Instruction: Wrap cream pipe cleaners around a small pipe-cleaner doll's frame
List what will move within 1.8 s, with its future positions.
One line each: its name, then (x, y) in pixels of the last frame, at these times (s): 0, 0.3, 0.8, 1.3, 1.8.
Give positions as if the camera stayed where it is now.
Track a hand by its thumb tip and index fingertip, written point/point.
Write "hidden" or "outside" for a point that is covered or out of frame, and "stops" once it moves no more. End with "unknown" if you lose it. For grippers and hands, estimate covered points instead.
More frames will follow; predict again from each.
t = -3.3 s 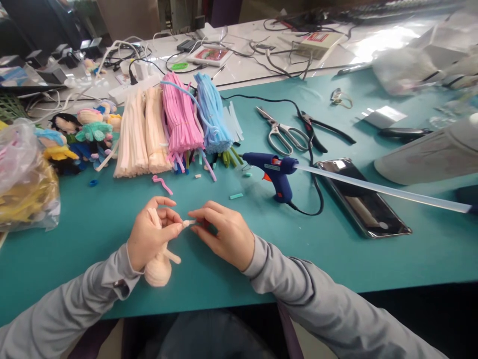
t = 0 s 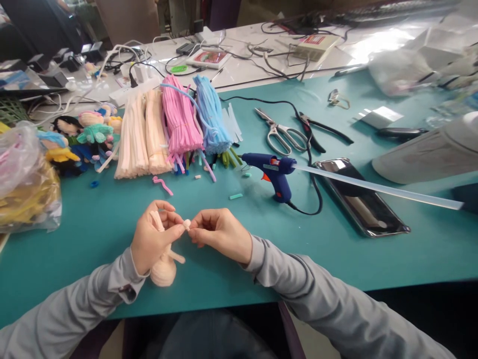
right hand: (183, 233)/(190, 233) (184, 230)/(189, 229) (188, 234)/(191, 228) (183, 231)/(189, 224) (185, 232)/(186, 227)

